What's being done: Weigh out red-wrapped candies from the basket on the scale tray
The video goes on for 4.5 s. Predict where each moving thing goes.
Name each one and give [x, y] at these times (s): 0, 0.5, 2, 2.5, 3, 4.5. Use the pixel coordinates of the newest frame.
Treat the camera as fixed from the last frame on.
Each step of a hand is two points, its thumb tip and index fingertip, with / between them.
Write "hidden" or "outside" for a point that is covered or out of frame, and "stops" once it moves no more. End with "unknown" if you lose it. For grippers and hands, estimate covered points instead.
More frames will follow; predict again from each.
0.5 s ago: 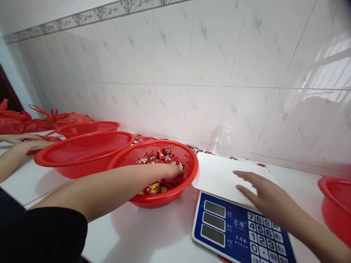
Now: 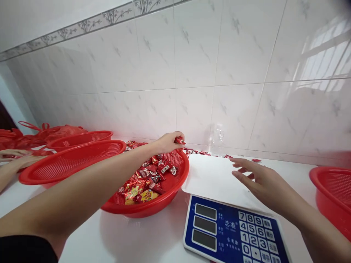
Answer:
handful of red-wrapped candies: [179, 140] [212, 177] [211, 176] [219, 179] [232, 172] hidden
left hand: [185, 148]/[184, 144] [222, 178]/[227, 154] [171, 159]/[177, 156] [239, 196]/[230, 163] [242, 179]/[234, 174] [122, 143]/[119, 138]
right hand: [236, 172]/[231, 163] [242, 177]/[236, 166] [240, 177]/[234, 166] [245, 178]/[236, 166] [249, 173]/[240, 163] [239, 180]/[235, 168]

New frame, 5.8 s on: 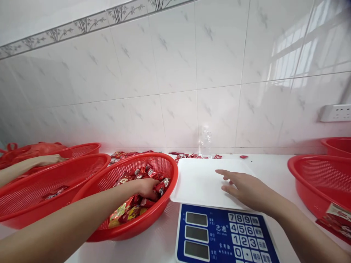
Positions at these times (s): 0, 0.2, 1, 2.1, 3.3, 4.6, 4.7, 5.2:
red candy with gold lettering: hidden hidden [159, 165] [184, 163] [195, 173] stops
small red and black candies: hidden hidden hidden hidden hidden [169, 151] [181, 158] [206, 177]
left hand: [156, 202]/[160, 189] [153, 201]/[161, 186] [163, 169]/[165, 165] [187, 167]/[193, 164] [185, 154]/[187, 150] [176, 155]/[174, 155] [188, 157]/[185, 157] [197, 168]/[199, 165]
right hand: [226, 186]/[217, 171] [226, 185]/[217, 170] [231, 178]/[222, 162] [261, 167]/[268, 157] [225, 186]/[216, 174] [229, 180]/[222, 168] stops

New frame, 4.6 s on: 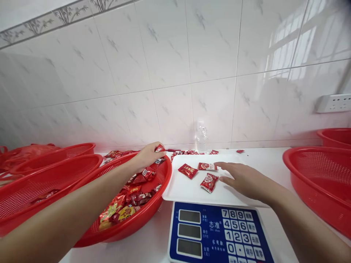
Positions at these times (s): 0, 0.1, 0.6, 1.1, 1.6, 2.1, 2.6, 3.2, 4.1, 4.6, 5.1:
red 520 candy packet: [209, 183] [209, 183] [209, 183] [209, 183] [209, 183] [209, 183] [209, 183] [209, 183] [209, 183] [204, 184] [184, 179]
small red and black candies: [160, 150] [172, 157] [198, 176] [198, 176] [198, 176] [198, 176] [198, 176] [198, 176] [198, 176] [198, 176] [183, 179]
left hand: [168, 153]/[166, 154] [180, 156]/[177, 156] [190, 166]/[192, 162] [189, 185]/[194, 168] [191, 182]/[191, 166] [191, 186]/[195, 169] [193, 186]/[196, 172] [193, 188]/[197, 177] [188, 182]/[193, 169] [184, 226]/[197, 208] [185, 250]/[192, 249]
right hand: [222, 177]/[216, 165] [221, 178]/[216, 166] [221, 177]/[215, 165] [219, 183]/[210, 171] [214, 170]/[207, 168] [216, 171]/[210, 172] [212, 164]/[208, 166] [215, 173]/[208, 169] [216, 184]/[211, 180] [207, 180]/[203, 166] [182, 186]/[181, 170]

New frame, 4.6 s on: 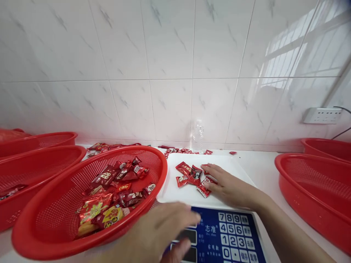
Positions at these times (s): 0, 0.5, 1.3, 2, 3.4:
red 520 candy packet: [205, 188] [182, 181] [219, 154] hidden hidden
small red and black candies: [195, 175] [180, 181] [218, 150] hidden hidden
left hand: [185, 238]/[200, 217] [180, 261]/[189, 260] [177, 259]/[186, 262] [179, 257]/[187, 260] [174, 252]/[183, 250]
right hand: [206, 183]/[201, 167] [178, 188]/[177, 170] [216, 153]/[216, 153] [267, 166]/[267, 157] unknown

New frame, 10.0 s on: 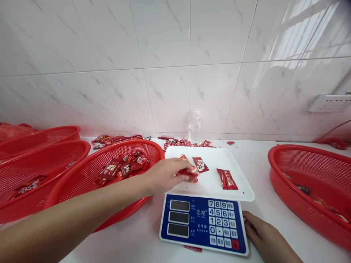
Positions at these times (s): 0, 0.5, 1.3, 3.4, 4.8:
large red and gold cracker packet: [188, 173] [202, 188] stops
long red candy packet: [227, 179] [227, 179] [227, 179] [227, 179] [217, 175]
small red and white candy: hidden hidden hidden [142, 157] [202, 160]
left hand: [188, 177]/[195, 177] [203, 225]/[210, 191] [202, 163]/[209, 160] [147, 161]/[147, 156] [220, 181]/[215, 162]

